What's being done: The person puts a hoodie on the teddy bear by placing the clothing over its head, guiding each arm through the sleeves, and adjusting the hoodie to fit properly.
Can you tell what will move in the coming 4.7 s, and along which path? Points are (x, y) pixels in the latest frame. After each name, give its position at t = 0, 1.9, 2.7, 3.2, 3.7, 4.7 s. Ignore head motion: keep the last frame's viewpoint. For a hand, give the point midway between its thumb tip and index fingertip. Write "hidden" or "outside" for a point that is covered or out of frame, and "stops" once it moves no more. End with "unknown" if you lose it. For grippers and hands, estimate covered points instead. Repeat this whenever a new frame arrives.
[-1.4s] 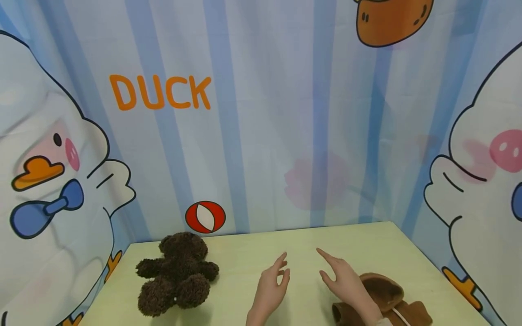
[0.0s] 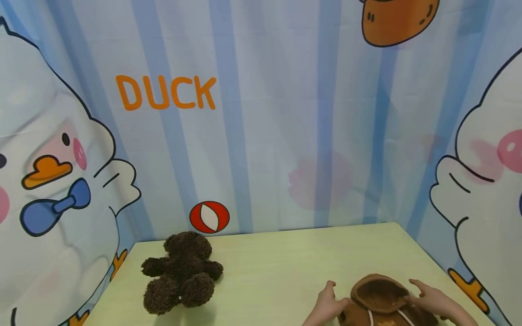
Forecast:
dark brown teddy bear: (184, 271) (184, 271) (184, 271) (181, 281) (265, 286) (283, 288)
small light brown hoodie: (386, 310) (249, 233) (180, 253) (188, 255) (256, 257) (283, 268)
left hand: (337, 282) (219, 217) unknown
right hand: (392, 279) (270, 215) (207, 237) (217, 248) (276, 249) (297, 271)

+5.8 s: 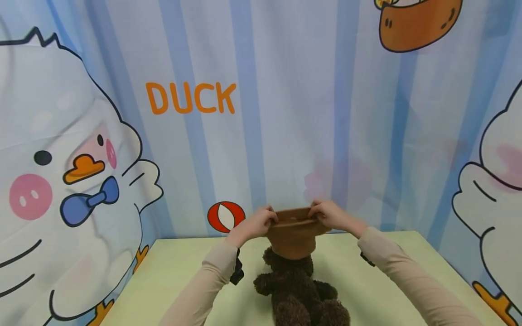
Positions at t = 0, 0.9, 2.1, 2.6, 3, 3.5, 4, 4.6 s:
dark brown teddy bear: (295, 292) (295, 292) (295, 292) (295, 276) (296, 282) (296, 283) (292, 284) (286, 283)
small light brown hoodie: (294, 232) (281, 242) (284, 241) (274, 236) (257, 242) hidden hidden (270, 245)
left hand: (274, 219) (263, 253) (274, 251) (270, 255) (265, 252) (276, 239) (271, 239) (266, 248)
right hand: (307, 213) (299, 243) (302, 253) unknown

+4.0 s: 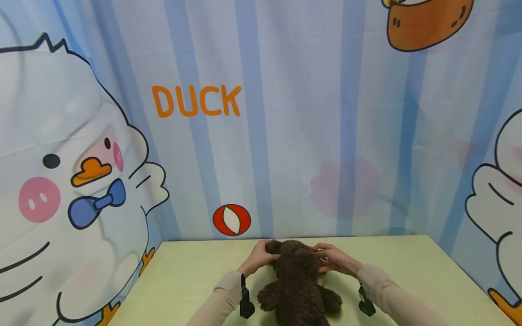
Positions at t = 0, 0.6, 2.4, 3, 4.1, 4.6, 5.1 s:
dark brown teddy bear: (299, 292) (297, 294) (293, 301) (297, 300) (300, 304) stops
small light brown hoodie: hidden (276, 249) (305, 251) (295, 251) (289, 259) (289, 262) (296, 262)
left hand: (277, 242) (272, 252) (279, 270) (274, 256) (281, 273) (282, 275) (288, 271)
right hand: (308, 247) (304, 248) (304, 261) (304, 262) (296, 264) (296, 263) (300, 268)

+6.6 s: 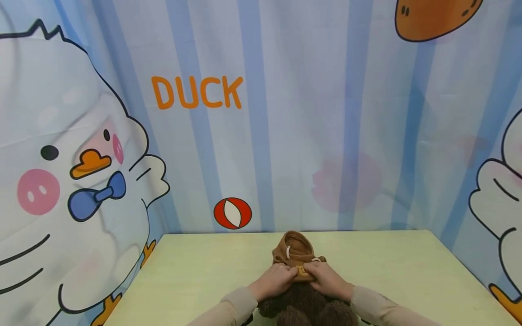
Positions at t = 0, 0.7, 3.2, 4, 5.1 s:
right hand: (304, 268) (310, 267) (318, 261) (308, 257) (305, 263)

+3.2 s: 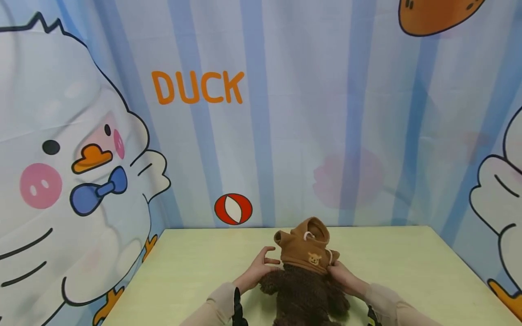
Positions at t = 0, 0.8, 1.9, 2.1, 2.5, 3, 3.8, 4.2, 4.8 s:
dark brown teddy bear: (304, 292) (300, 290) (304, 299) (304, 300) (301, 299) (301, 300) (294, 296) (298, 293) (316, 278)
small light brown hoodie: (306, 249) (299, 251) (297, 260) (298, 261) (297, 262) (295, 255) (294, 257) (293, 250) (279, 236)
left hand: (277, 250) (283, 255) (284, 258) (285, 260) (281, 262) (282, 265) (279, 265) (286, 254) (292, 243)
right hand: (318, 256) (308, 253) (305, 258) (307, 260) (304, 261) (303, 266) (301, 256) (303, 238) (300, 230)

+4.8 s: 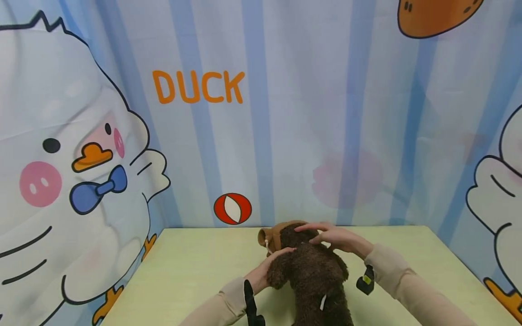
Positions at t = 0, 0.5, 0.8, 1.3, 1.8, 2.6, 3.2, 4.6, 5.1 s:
dark brown teddy bear: (315, 277) (303, 282) (300, 288) (296, 291) (300, 287) (301, 296) (303, 289) (302, 293) (298, 295)
small light brown hoodie: (279, 235) (283, 242) (294, 243) (292, 251) (296, 247) (299, 257) (301, 252) (298, 253) (296, 257)
left hand: (291, 242) (277, 240) (287, 248) (287, 250) (286, 242) (291, 252) (294, 247) (286, 247) (292, 251)
right hand: (299, 229) (303, 240) (296, 244) (295, 248) (296, 241) (296, 250) (299, 246) (300, 248) (294, 250)

